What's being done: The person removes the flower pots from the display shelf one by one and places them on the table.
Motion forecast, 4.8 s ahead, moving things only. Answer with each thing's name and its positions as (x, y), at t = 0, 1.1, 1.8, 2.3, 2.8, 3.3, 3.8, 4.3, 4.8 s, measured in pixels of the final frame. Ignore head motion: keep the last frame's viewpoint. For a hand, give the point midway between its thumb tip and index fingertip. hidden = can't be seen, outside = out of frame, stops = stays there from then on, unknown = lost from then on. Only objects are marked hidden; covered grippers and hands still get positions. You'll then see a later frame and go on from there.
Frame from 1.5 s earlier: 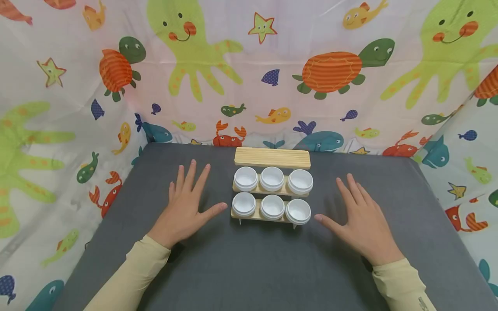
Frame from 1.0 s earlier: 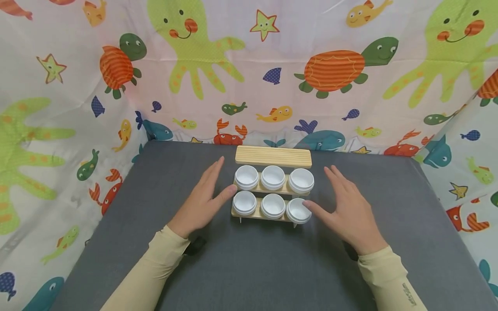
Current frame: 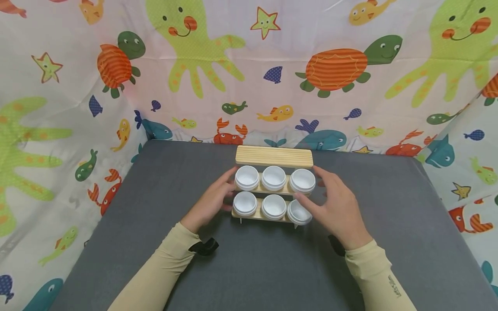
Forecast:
small white flower pot: (303, 181) (303, 180) (322, 182) (329, 187) (330, 191) (331, 195) (331, 196) (331, 197) (334, 199)
right hand: (305, 180) (304, 181) (322, 183) (328, 188) (331, 192) (331, 195) (330, 196) (330, 197) (330, 187)

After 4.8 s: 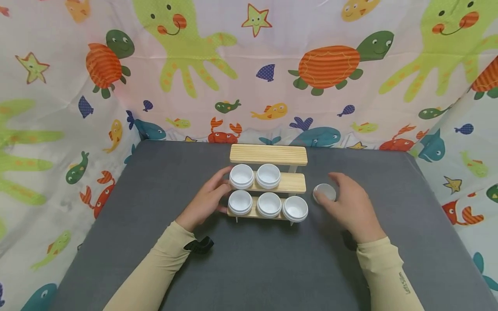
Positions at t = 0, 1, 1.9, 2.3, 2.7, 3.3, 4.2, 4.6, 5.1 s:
small white flower pot: (268, 176) (268, 177) (276, 179) (297, 178) (319, 179) (342, 180) (353, 191) (350, 194) (350, 197)
right hand: (324, 184) (269, 179) (278, 179) (299, 179) (320, 179) (345, 181) (352, 191) (351, 195) (350, 197)

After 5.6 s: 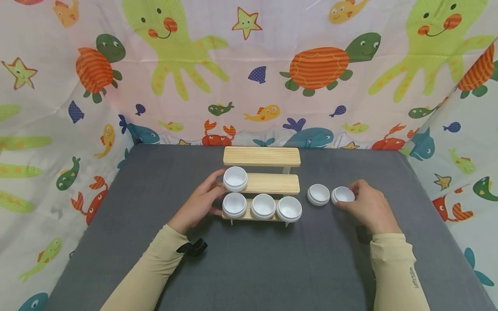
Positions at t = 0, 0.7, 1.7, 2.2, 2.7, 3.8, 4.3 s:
small white flower pot: (236, 179) (236, 179) (234, 179) (234, 179) (258, 177) (338, 179) (364, 187)
right hand: (344, 197) (307, 176) (234, 180) (235, 180) (259, 174) (337, 178) (362, 185)

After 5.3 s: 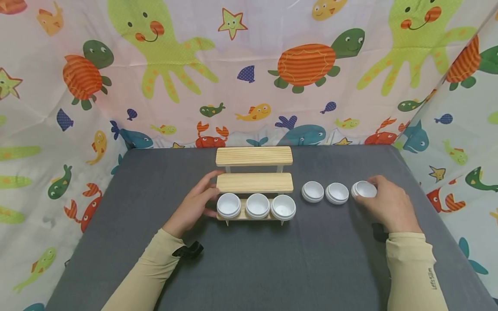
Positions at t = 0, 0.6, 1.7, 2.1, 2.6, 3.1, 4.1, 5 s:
small white flower pot: (283, 207) (283, 207) (283, 207) (283, 207) (283, 207) (283, 207) (282, 207) (307, 209)
right hand: (362, 189) (362, 190) (362, 192) (363, 191) (342, 181) (293, 202) (283, 207) (309, 208)

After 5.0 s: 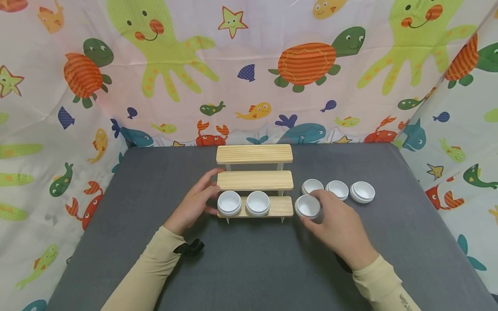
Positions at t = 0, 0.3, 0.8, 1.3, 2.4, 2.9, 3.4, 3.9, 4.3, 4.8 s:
right hand: (309, 206) (314, 208) (316, 209) (317, 210) (317, 210) (306, 200) (275, 204) (260, 205) stops

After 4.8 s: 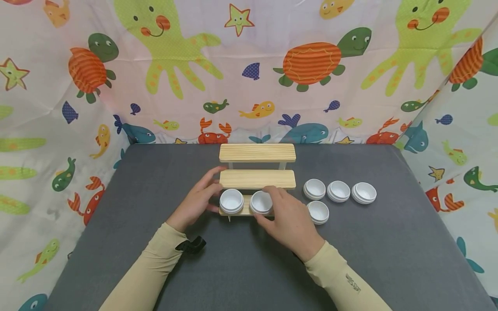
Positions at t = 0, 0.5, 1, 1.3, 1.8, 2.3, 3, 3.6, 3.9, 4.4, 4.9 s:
small white flower pot: (261, 203) (279, 204) (305, 204) (319, 205) (339, 208) (345, 211) (344, 213) stops
right hand: (261, 202) (279, 203) (305, 203) (319, 204) (338, 207) (343, 210) (342, 211) (341, 211) (341, 211) (342, 212) (340, 203)

